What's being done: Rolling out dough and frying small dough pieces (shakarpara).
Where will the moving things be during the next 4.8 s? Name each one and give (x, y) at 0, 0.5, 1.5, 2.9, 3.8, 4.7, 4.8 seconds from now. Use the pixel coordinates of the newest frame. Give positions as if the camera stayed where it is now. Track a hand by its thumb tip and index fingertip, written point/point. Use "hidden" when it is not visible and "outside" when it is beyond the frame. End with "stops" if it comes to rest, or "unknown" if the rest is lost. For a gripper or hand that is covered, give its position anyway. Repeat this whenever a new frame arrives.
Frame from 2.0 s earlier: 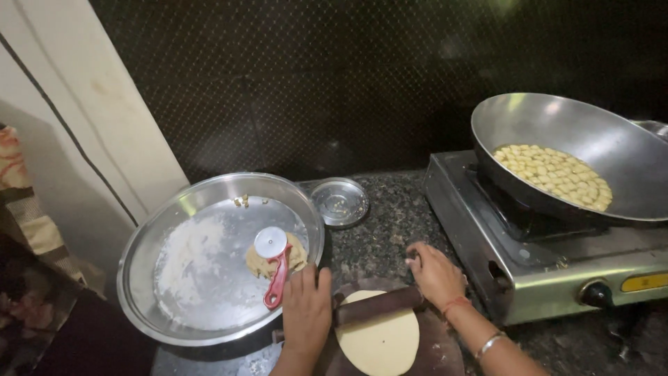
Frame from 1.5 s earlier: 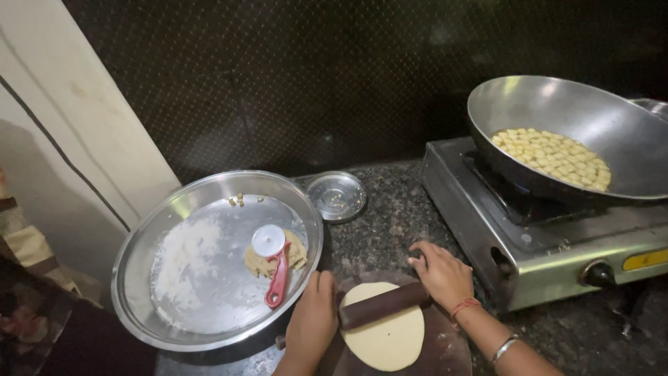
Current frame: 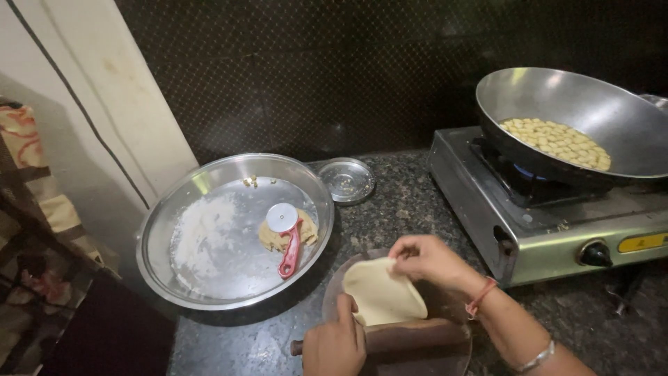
dark wooden rolling pin: (409, 336) (393, 315) (388, 299) (381, 276) (391, 299) (410, 349) (415, 357)
left hand: (356, 320)/(350, 306) (334, 303)/(326, 293) (344, 286)/(335, 272) (326, 250)/(329, 225) (336, 282)/(334, 264) (365, 318)/(354, 317) (368, 324)/(358, 320)
right hand: (394, 275)/(392, 271) (437, 280)/(443, 281) (428, 263)/(430, 255) (415, 227)/(419, 222) (432, 258)/(435, 257) (395, 272)/(403, 255) (393, 278)/(396, 266)

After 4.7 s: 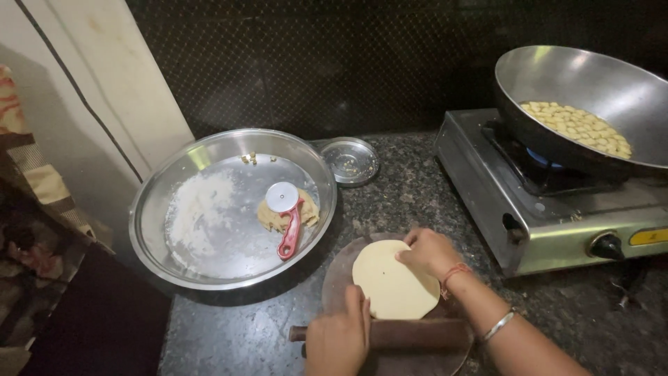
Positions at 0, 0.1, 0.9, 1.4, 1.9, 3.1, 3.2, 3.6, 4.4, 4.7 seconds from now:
dark wooden rolling pin: (413, 335) (419, 343) (392, 282) (388, 269) (391, 290) (422, 346) (427, 352) (392, 296) (398, 307) (402, 318)
left hand: (368, 303)/(357, 302) (371, 309)/(361, 305) (331, 252)/(330, 229) (334, 248)/(338, 226) (337, 276)/(331, 265) (359, 312)/(353, 307) (363, 316)/(356, 311) (328, 274)/(323, 250) (340, 296)/(335, 284) (345, 305)/(334, 301)
right hand: (399, 258)/(407, 240) (397, 264)/(400, 251) (437, 245)/(438, 239) (421, 230)/(426, 221) (425, 250)/(430, 244) (403, 248)/(404, 247) (422, 266)/(428, 268) (439, 254)/(440, 251) (450, 275)/(452, 265) (419, 257)/(421, 242)

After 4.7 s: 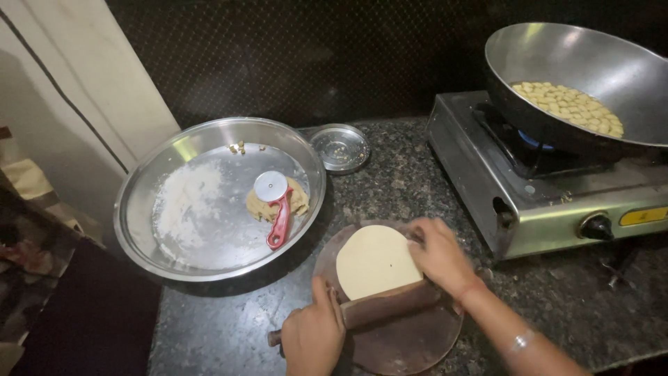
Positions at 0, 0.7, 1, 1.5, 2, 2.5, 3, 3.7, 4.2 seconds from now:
dark wooden rolling pin: (389, 305) (416, 341) (383, 296) (373, 259) (386, 294) (377, 290) stops
flat round dough sheet: (378, 265) (382, 281) (381, 292) stops
left hand: (334, 293)/(323, 290) (350, 311)/(347, 292) (322, 280)/(306, 263) (314, 235)/(315, 206) (335, 278)/(329, 270) (184, 205)/(168, 192) (149, 193)/(141, 183) (154, 193)/(153, 185) (174, 189)/(183, 195)
right hand: (408, 244)/(410, 229) (427, 281)/(435, 280) (428, 253)/(429, 249) (409, 205)/(415, 199) (423, 260)/(428, 254) (254, 224)/(254, 203) (182, 245)/(163, 228) (191, 213)/(187, 214) (220, 198)/(220, 193)

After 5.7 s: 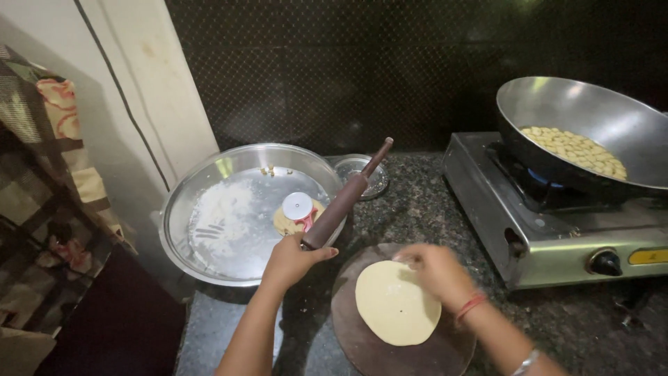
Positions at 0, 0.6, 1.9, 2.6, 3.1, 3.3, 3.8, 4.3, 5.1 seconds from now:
dark wooden rolling pin: (336, 211) (364, 235) (362, 234) (361, 233) (359, 232) (358, 232) (355, 226) stops
flat round dough sheet: (398, 303) (398, 303) (398, 303) (398, 303) (398, 303) (398, 303) (396, 293) (401, 278) (401, 278)
round dark rolling board: (404, 315) (404, 315) (404, 315) (404, 315) (404, 315) (404, 315) (406, 304) (412, 291) (412, 291)
left hand: (334, 256)/(314, 245) (362, 275)/(336, 267) (366, 271)/(346, 266) (363, 268)/(344, 267) (361, 264)/(344, 258) (360, 267)/(344, 261) (360, 261)/(348, 253) (370, 255)/(351, 259) (369, 241)/(345, 255)
right hand: (415, 264)/(400, 257) (383, 300)/(383, 261) (400, 354)/(387, 294) (397, 351)/(391, 294) (394, 362)/(390, 302) (396, 361)/(392, 305) (407, 335)/(402, 291) (378, 298)/(390, 256) (406, 295)/(401, 252)

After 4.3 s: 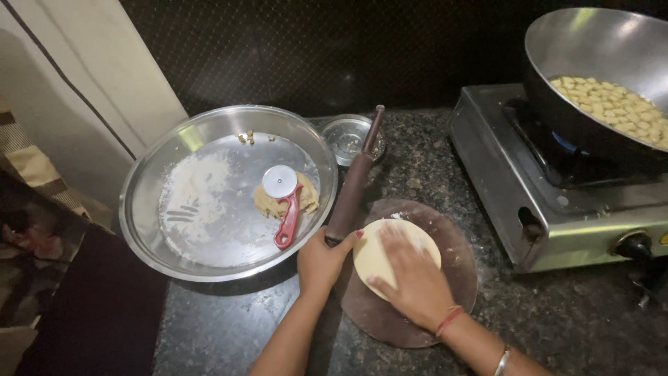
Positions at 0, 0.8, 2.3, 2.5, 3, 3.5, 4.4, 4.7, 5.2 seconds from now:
dark wooden rolling pin: (350, 197) (349, 196) (349, 195) (348, 194) (347, 194) (346, 195) (362, 189) (305, 156) (181, 159)
flat round dough sheet: (395, 261) (395, 261) (399, 260) (402, 258) (390, 217) (395, 239) (402, 245) stops
left hand: (360, 236)/(339, 239) (358, 220)/(333, 235) (357, 221)/(332, 233) (357, 221)/(329, 234) (355, 218)/(327, 225) (356, 219)/(327, 230) (368, 225)/(332, 232) (319, 187)/(300, 203) (208, 178)/(207, 202)
right hand: (369, 282)/(383, 235) (401, 278)/(395, 230) (400, 232)/(398, 226) (411, 224)/(398, 226) (409, 242)/(389, 241) (370, 271)/(359, 230) (378, 234)/(384, 202) (327, 200)/(326, 162) (223, 216)/(215, 192)

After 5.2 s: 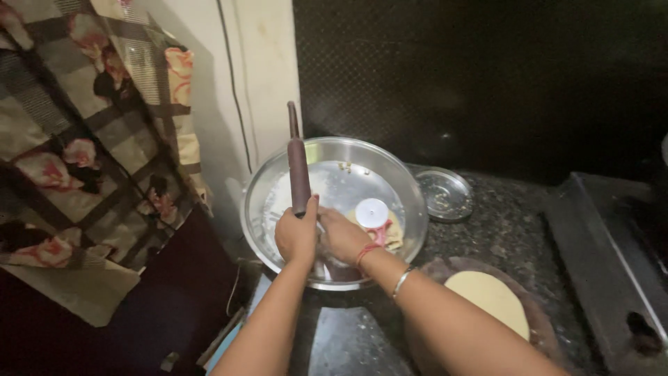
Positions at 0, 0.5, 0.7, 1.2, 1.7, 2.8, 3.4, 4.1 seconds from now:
dark wooden rolling pin: (299, 176) (284, 182) (297, 180) (419, 212) (451, 242) (461, 246) stops
left hand: (317, 199)/(304, 218) (300, 203)/(289, 211) (312, 205)/(301, 220) (426, 245)/(418, 251) (455, 279)/(442, 278) (465, 283)/(446, 280) stops
right hand: (317, 235)/(315, 212) (314, 237)/(311, 235) (329, 226)/(327, 222) (466, 294)/(464, 290) (466, 362)/(468, 316) (455, 312)/(468, 273) (496, 340)/(492, 294) (476, 363)/(462, 322)

